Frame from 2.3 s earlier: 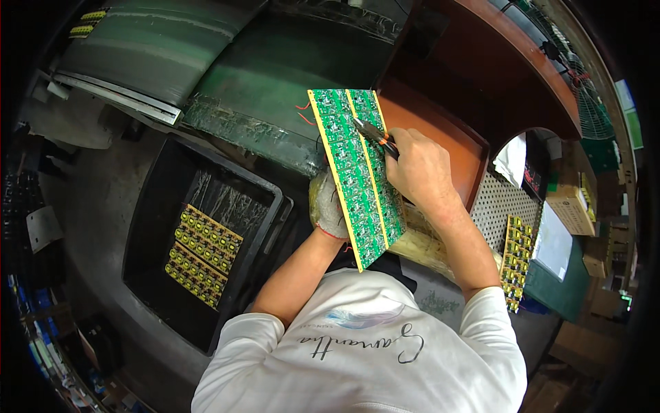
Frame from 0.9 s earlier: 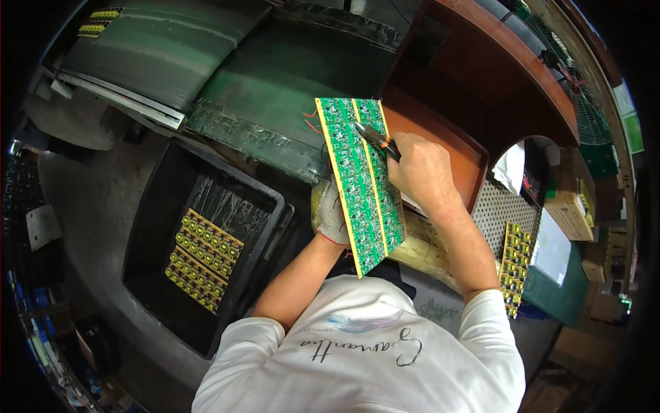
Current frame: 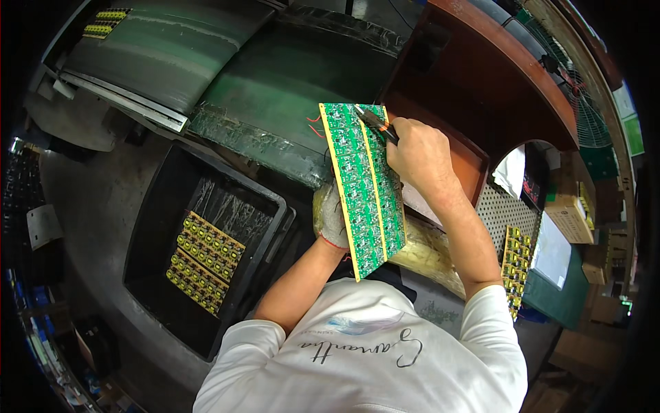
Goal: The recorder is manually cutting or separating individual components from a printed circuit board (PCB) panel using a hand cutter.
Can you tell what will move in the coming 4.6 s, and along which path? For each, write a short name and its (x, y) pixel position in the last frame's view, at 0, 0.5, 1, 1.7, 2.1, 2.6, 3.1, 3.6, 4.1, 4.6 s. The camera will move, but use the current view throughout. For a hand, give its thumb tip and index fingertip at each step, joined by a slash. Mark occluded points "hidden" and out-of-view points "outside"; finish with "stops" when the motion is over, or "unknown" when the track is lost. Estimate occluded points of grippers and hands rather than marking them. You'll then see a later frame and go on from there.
black and orange hand cutter: (379, 125) (381, 125) (382, 124) (389, 129) (385, 130) (385, 129) (389, 149) (390, 152) (389, 145) (394, 163)
right hand: (396, 140)/(398, 131) (396, 139)/(399, 133) (398, 136)/(399, 131) (400, 141)/(400, 132) (403, 144)/(404, 133) (402, 142)/(403, 132) (403, 159)/(403, 148) (404, 165)/(406, 155) (402, 155)/(407, 153) (405, 173)/(407, 162)

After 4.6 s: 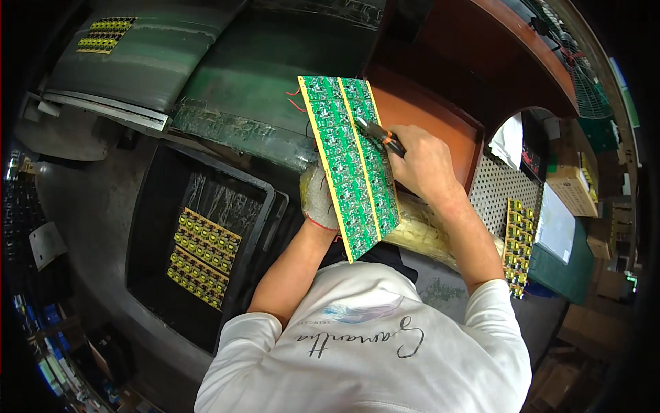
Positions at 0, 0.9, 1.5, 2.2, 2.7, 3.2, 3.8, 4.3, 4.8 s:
black and orange hand cutter: (382, 137) (382, 151) (385, 166) (383, 192) (378, 225) (372, 228) (367, 207) (368, 198) (364, 187)
left hand: (326, 151)/(349, 144) (325, 153)/(345, 146) (326, 154)/(344, 146) (330, 143)/(355, 127) (325, 143)/(367, 130) (329, 146)/(369, 134) (326, 140)/(360, 124) (318, 140)/(355, 120) (322, 143)/(355, 127)
right hand: (393, 147)/(394, 136) (399, 162)/(401, 153) (400, 176)/(398, 160) (399, 202)/(392, 181) (395, 226)/(385, 205) (394, 229)/(384, 207) (388, 210)/(384, 188) (385, 207)/(384, 189) (387, 195)/(380, 174)

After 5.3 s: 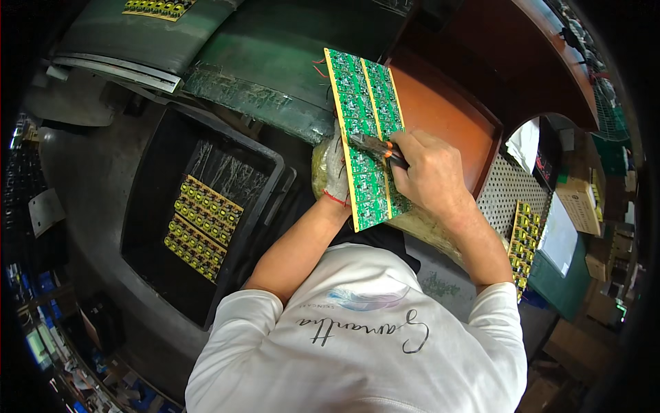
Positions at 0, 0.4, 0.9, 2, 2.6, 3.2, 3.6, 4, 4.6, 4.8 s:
green circuit board panel with yellow components: (368, 133) (369, 133) (370, 135) (374, 136) (378, 135) (376, 136) (329, 131) (167, 180) (224, 171) (232, 174)
black and orange hand cutter: (382, 150) (379, 144) (383, 130) (377, 97) (381, 80) (375, 68) (414, 75) (419, 111) (411, 117) (406, 118)
left hand: (347, 123)/(376, 117) (348, 123)/(376, 115) (346, 117)/(376, 108) (343, 124)/(369, 123) (346, 122)/(374, 123) (344, 122)/(373, 118) (308, 117)/(342, 102) (177, 169)/(199, 152) (223, 164)/(208, 183) (220, 170)/(219, 183)
right hand: (400, 164)/(396, 141) (401, 158)/(398, 133) (402, 143)/(396, 120) (396, 108)/(396, 93) (396, 95)/(393, 78) (393, 79)/(398, 75) (414, 86)/(410, 69) (418, 113)/(418, 105) (412, 119)/(412, 113) (403, 124)/(400, 112)

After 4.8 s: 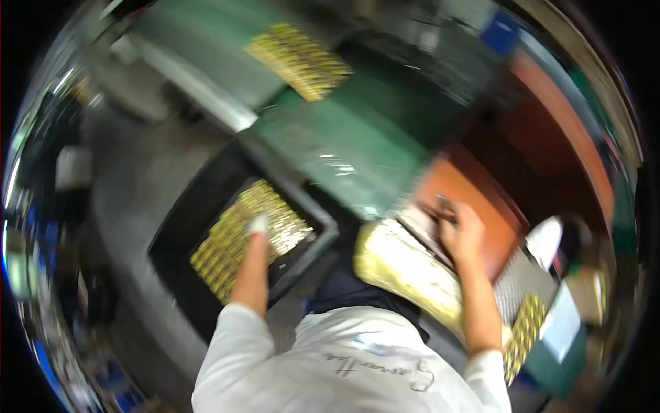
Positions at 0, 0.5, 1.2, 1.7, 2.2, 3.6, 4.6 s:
black and orange hand cutter: (447, 210) (550, 310) (597, 320) hidden (473, 209) hidden (427, 233)
left hand: (263, 208)/(258, 218) (283, 166)/(291, 161) (447, 277)/(450, 270) (456, 271)/(462, 262) unknown
right hand: (443, 215)/(442, 204) (547, 306)/(551, 303) (594, 312)/(593, 310) unknown

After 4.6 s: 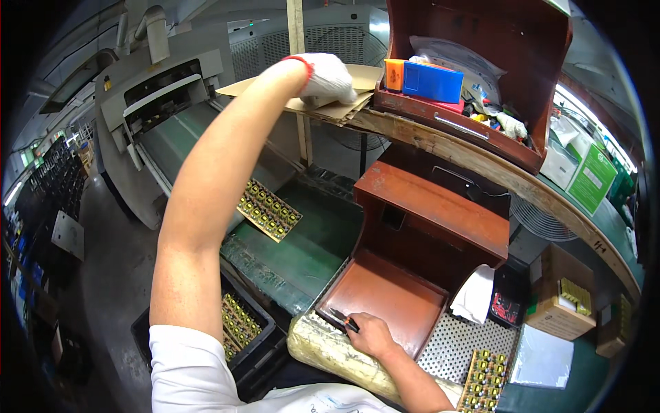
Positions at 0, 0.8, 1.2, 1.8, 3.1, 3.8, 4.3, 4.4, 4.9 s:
black and orange hand cutter: (346, 321) (349, 320) (355, 317) (363, 314) (397, 284) (406, 295) (384, 297) (384, 304) (369, 351)
brown cardboard sheet: (304, 83) (182, 142) (205, 322) (213, 343) stops
green circuit board panel with yellow components: (267, 210) (267, 210) (267, 210) (267, 210) (278, 227) (373, 319) (350, 304) (339, 305) (315, 307)
left hand: (342, 103)/(334, 97) (103, 193)/(104, 189) (131, 339)/(129, 338) (149, 336)/(146, 334) (266, 235)/(270, 224) (335, 308)/(343, 300) (329, 284)/(360, 287) (322, 287)/(354, 293) (319, 300)/(335, 299)
right hand: (348, 329)/(350, 323) (350, 326)/(352, 321) (354, 323)/(354, 315) (359, 320)/(359, 313) (390, 291)/(386, 285) (401, 303)/(384, 299) (368, 309)/(365, 303) (371, 316)/(372, 312) (379, 357)/(378, 346)

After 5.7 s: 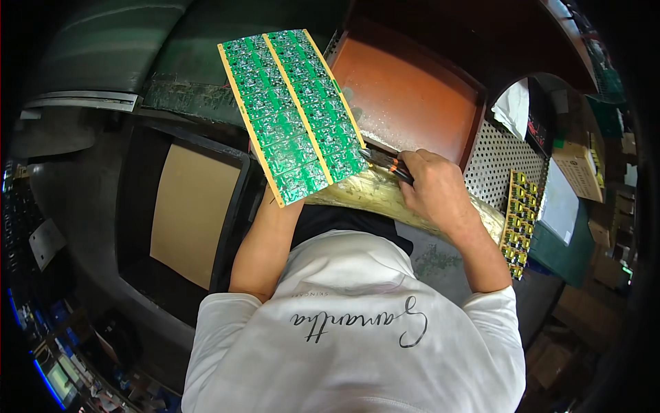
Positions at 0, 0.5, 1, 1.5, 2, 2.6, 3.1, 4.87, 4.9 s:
black and orange hand cutter: (390, 163) (387, 159) (389, 155) (382, 140) (377, 141) (380, 141) (390, 139) (383, 122) (381, 120)
green circuit board panel with yellow components: (292, 114) (290, 114) (291, 114) (291, 112) (287, 113) (290, 115) (305, 127) stops
left hand: (300, 90)/(328, 82) (299, 92)/(326, 83) (298, 93)/(325, 82) (293, 93)/(321, 81) (289, 93)/(319, 79) (282, 95)/(317, 78) (284, 113)/(325, 93) (270, 116)/(320, 93) (270, 116)/(320, 92)
right hand: (409, 180)/(413, 172) (408, 178)/(404, 155) (412, 169)/(404, 146) (403, 154)/(399, 135) (398, 158)/(401, 148) (400, 157)/(397, 133) (407, 159)/(406, 137) (400, 142)/(398, 121) (399, 141)/(398, 120)

